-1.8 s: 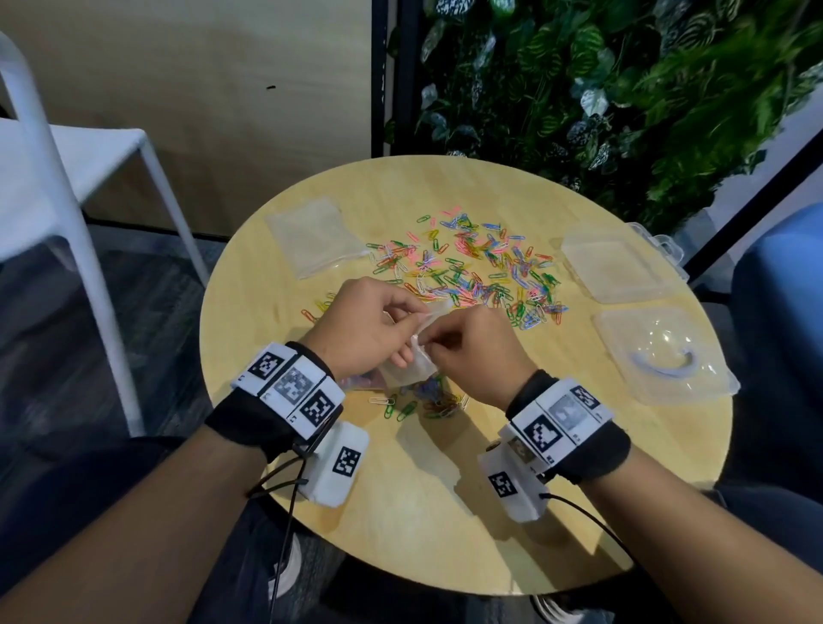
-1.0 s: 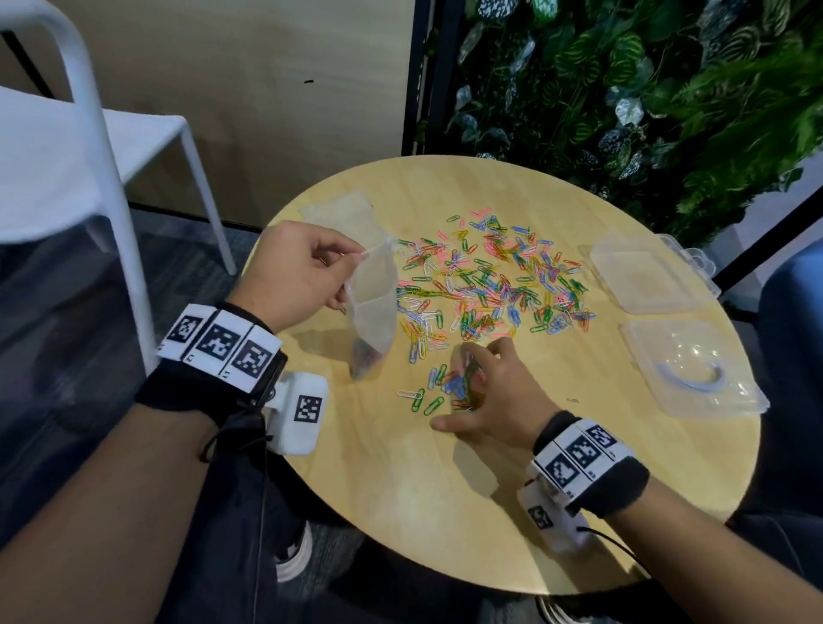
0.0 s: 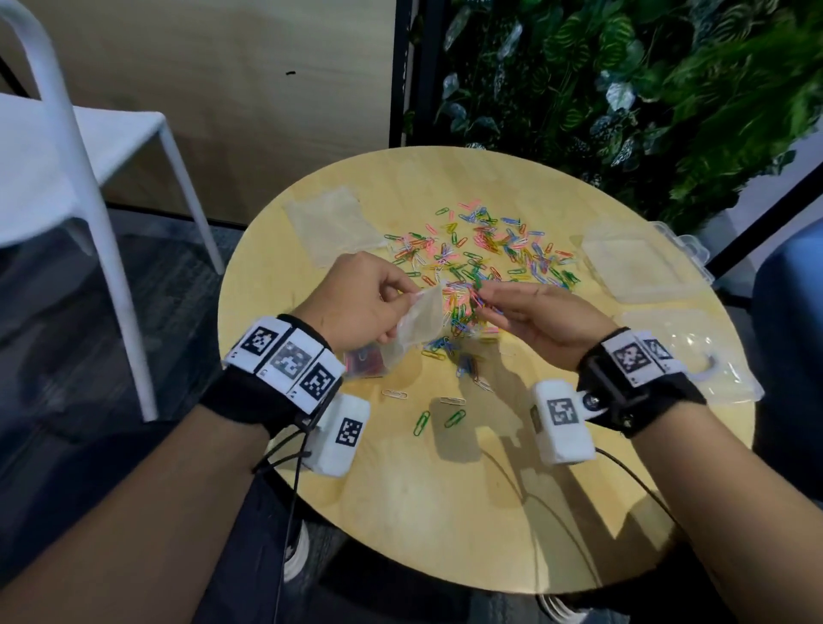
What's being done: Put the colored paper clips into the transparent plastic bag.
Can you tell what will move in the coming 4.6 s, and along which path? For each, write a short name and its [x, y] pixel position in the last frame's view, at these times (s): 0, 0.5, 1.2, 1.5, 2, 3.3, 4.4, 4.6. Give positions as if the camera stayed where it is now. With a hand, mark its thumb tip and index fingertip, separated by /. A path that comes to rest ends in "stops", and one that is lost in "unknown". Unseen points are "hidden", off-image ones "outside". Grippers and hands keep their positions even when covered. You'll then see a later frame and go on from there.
transparent plastic bag: [401, 332] [417, 352] [418, 358] [401, 333] [374, 304] [378, 335] [300, 291] [294, 295]
bunch of colored paper clips: [476, 299] [453, 326] hidden hidden hidden hidden hidden hidden
bunch of colored paper clips: hidden hidden hidden [451, 356] [449, 350] [402, 294] hidden hidden
bunch of colored paper clips: hidden hidden hidden hidden hidden hidden [398, 378] [393, 346]
left hand: [410, 294]/[415, 296] [439, 300]/[446, 301] [440, 307]/[450, 307] [397, 285]/[412, 287] [359, 252]/[373, 256] [385, 271]/[397, 278] [293, 231]/[305, 239] [284, 234]/[296, 241]
right hand: [484, 296]/[473, 292] [456, 318]/[434, 315] [445, 345]/[432, 347] [469, 374]/[486, 333] [410, 382]/[456, 333] [412, 291]/[405, 288] [385, 415]/[418, 374] [374, 360]/[409, 317]

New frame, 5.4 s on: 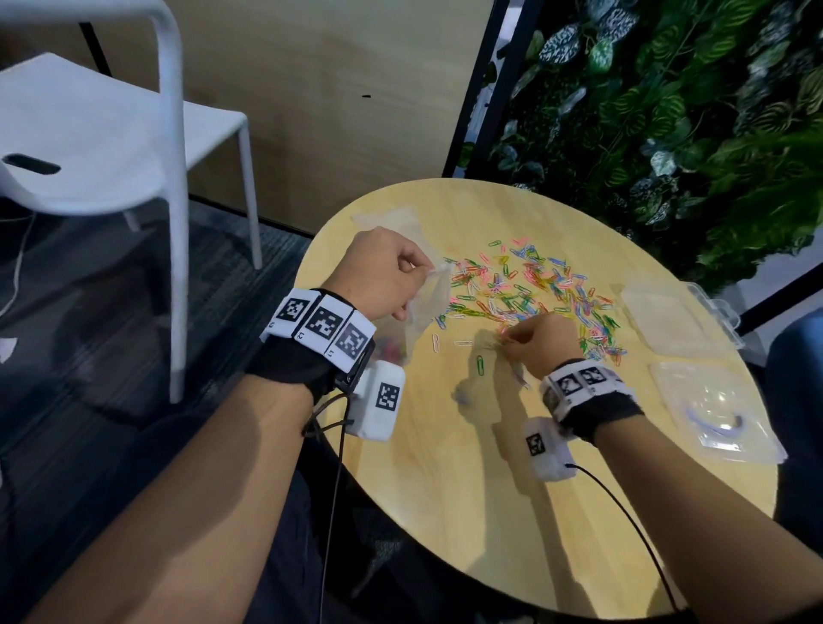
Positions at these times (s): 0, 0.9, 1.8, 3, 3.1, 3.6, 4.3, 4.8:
transparent plastic bag: [414, 315] [424, 333] [354, 297] [420, 315] [425, 321] [434, 332] [392, 295] [402, 294]
bunch of colored paper clips: [426, 310] [426, 310] [426, 310] [471, 271] [462, 283] hidden hidden hidden
left hand: [421, 268]/[429, 278] [445, 281]/[452, 288] [337, 243]/[344, 252] [424, 266]/[433, 277] [437, 265]/[447, 274] [453, 273]/[459, 279] [388, 239]/[401, 251] [399, 248]/[416, 261]
right hand: [506, 340]/[504, 340] [466, 310]/[457, 301] [417, 363]/[405, 366] [476, 262]/[468, 260] [469, 271]/[461, 268] [459, 297]/[456, 297] [416, 369]/[400, 336] [494, 344]/[479, 341]

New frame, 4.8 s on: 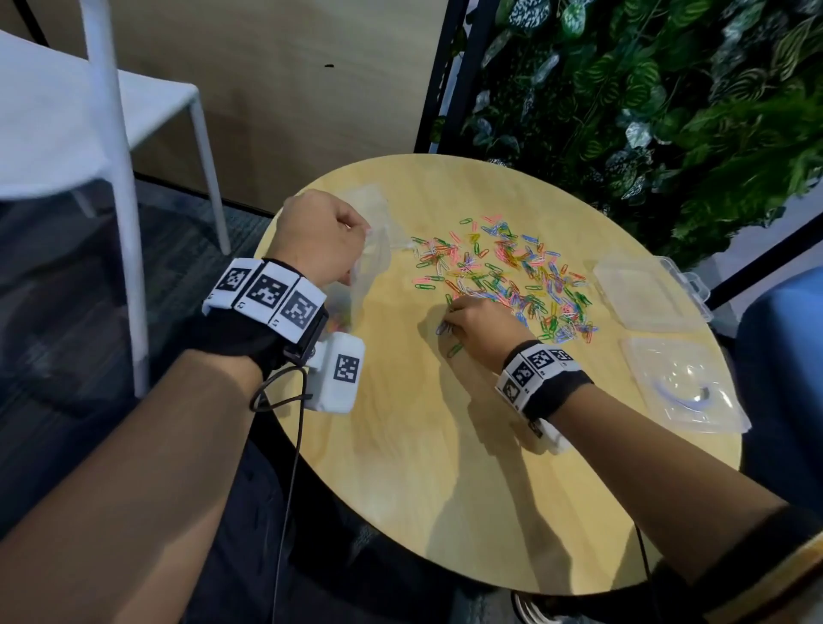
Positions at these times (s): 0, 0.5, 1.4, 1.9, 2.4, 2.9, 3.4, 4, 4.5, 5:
transparent plastic bag: [359, 277] [403, 287] [386, 305] [396, 282] [421, 294] [468, 326] [491, 326] [462, 346] [426, 304] [427, 307]
bunch of colored paper clips: [449, 322] [471, 292] hidden hidden hidden hidden hidden hidden hidden hidden
bunch of colored paper clips: hidden hidden hidden hidden [503, 336] [499, 305] [524, 305] hidden hidden hidden
left hand: [353, 227]/[371, 240] [394, 257]/[408, 270] [397, 250]/[407, 258] [385, 251]/[395, 259] [422, 264]/[427, 276] [469, 291]/[472, 299] [492, 292]/[497, 295] [492, 287]/[496, 290] [417, 243]/[429, 250] [427, 247]/[436, 254]
right hand: [463, 326]/[447, 323] [483, 294]/[480, 291] [415, 273]/[409, 265] [467, 352]/[448, 321] [512, 342]/[503, 348] [510, 301]/[500, 296] [534, 298]/[519, 296] [504, 328]/[468, 326] [443, 383]/[437, 343] [513, 346]/[494, 328]

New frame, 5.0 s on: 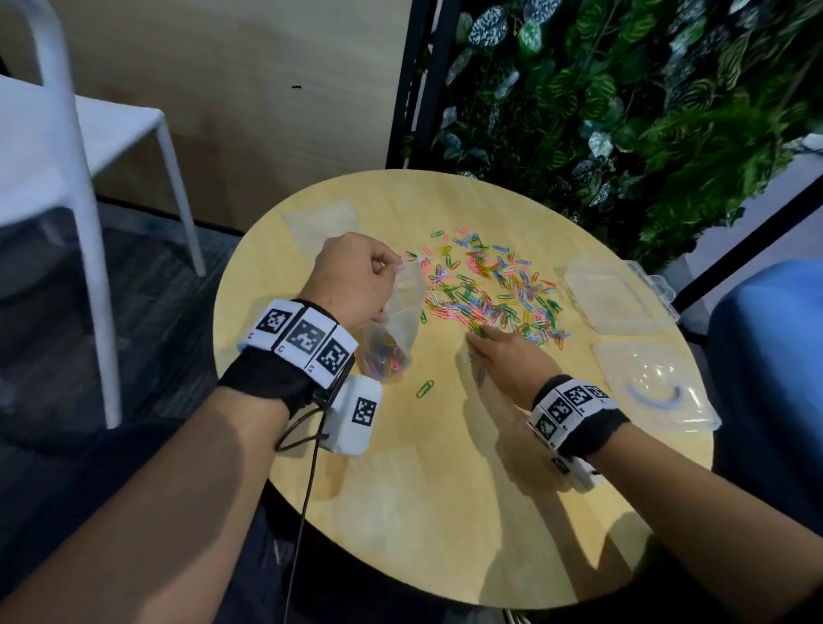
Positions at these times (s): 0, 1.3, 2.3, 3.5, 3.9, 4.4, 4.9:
transparent plastic bag: [395, 323] [410, 338] [389, 319] [452, 355] [443, 332] [426, 327] [439, 337]
bunch of colored paper clips: hidden hidden hidden hidden hidden [500, 319] [512, 295]
left hand: [391, 263]/[400, 270] [413, 279]/[423, 285] [378, 269]/[386, 274] [472, 304]/[477, 309] [452, 284]/[463, 286] [432, 275]/[441, 278] [448, 296]/[459, 301]
right hand: [487, 356]/[468, 339] [426, 303]/[422, 311] [487, 356]/[473, 331] [484, 335]/[471, 327] [522, 294]/[512, 287] [507, 330]/[499, 323] [525, 300]/[513, 290]

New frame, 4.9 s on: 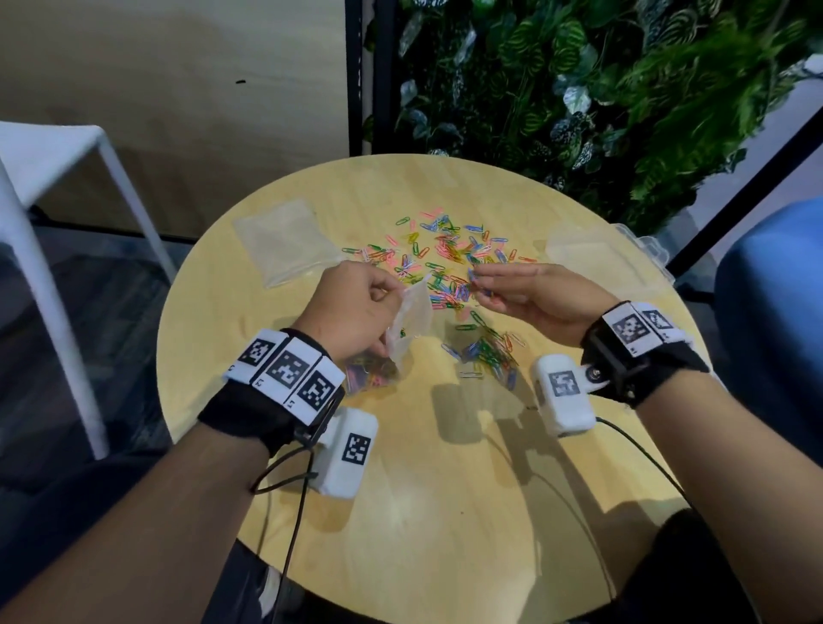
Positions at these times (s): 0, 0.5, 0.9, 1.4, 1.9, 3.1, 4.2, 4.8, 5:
transparent plastic bag: [392, 338] [410, 355] [404, 341] [384, 333] [373, 325] [401, 350] [327, 319] [365, 315] [400, 335]
bunch of colored paper clips: [472, 282] [435, 318] hidden hidden hidden hidden hidden hidden hidden
bunch of colored paper clips: [487, 351] [487, 351] [487, 351] [481, 351] [446, 312] hidden hidden hidden hidden
bunch of colored paper clips: hidden hidden hidden hidden hidden hidden [402, 307] [450, 300] [422, 298]
left hand: [397, 292]/[410, 296] [425, 298]/[439, 301] [411, 287]/[426, 290] [382, 276]/[397, 282] [364, 269]/[380, 276] [415, 291]/[427, 292] [308, 258]/[327, 263] [355, 267]/[371, 276] [395, 285]/[408, 293]
right hand: [486, 285]/[473, 276] [448, 325]/[433, 314] [472, 303]/[465, 292] [468, 383]/[503, 335] [447, 314]/[449, 309] [431, 323]/[428, 334] [409, 308]/[398, 299] [462, 298]/[453, 296] [437, 301]/[428, 297]

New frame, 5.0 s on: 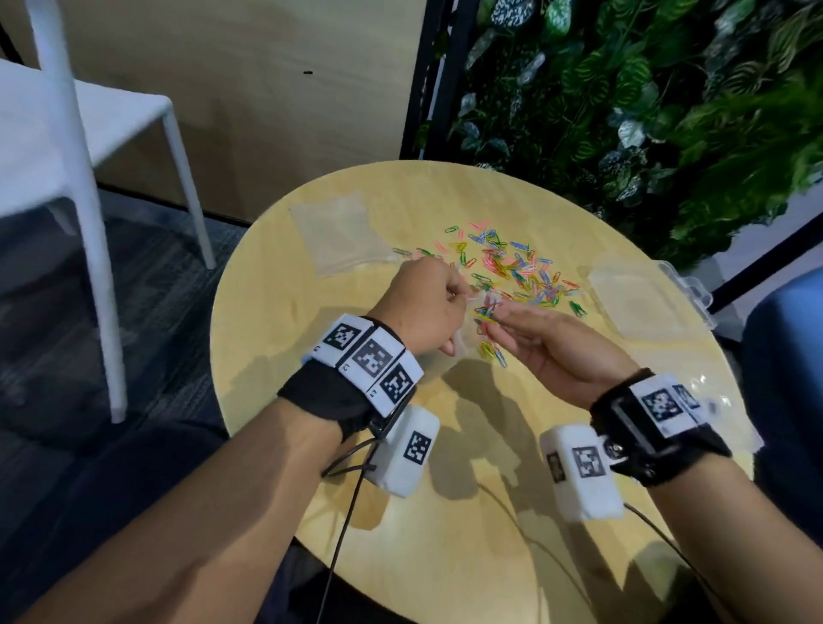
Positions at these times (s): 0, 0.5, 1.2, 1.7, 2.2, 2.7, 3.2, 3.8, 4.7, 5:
transparent plastic bag: [457, 342] [451, 361] [394, 322] [343, 318] [367, 312] [382, 339] [362, 319] [339, 310] [361, 312] [367, 328]
bunch of colored paper clips: hidden hidden [490, 349] [439, 296] [458, 308] [405, 304] hidden hidden hidden hidden
bunch of colored paper clips: hidden hidden hidden hidden hidden hidden hidden [403, 281] [450, 261] [393, 290]
left hand: [460, 292]/[470, 302] [470, 303]/[482, 310] [385, 257]/[398, 264] [328, 248]/[344, 259] [354, 251]/[372, 260] [392, 273]/[408, 277] [362, 252]/[373, 255] [331, 239]/[344, 245] [354, 256]/[367, 265] [374, 260]/[389, 266]
right hand: [502, 314]/[493, 309] [472, 340]/[460, 335] [461, 386]/[504, 352] [425, 307]/[446, 278] [467, 305]/[467, 304] [417, 305]/[402, 305] [421, 264]/[387, 262] [376, 293]/[392, 257] [457, 246]/[446, 248] [401, 277]/[385, 281]

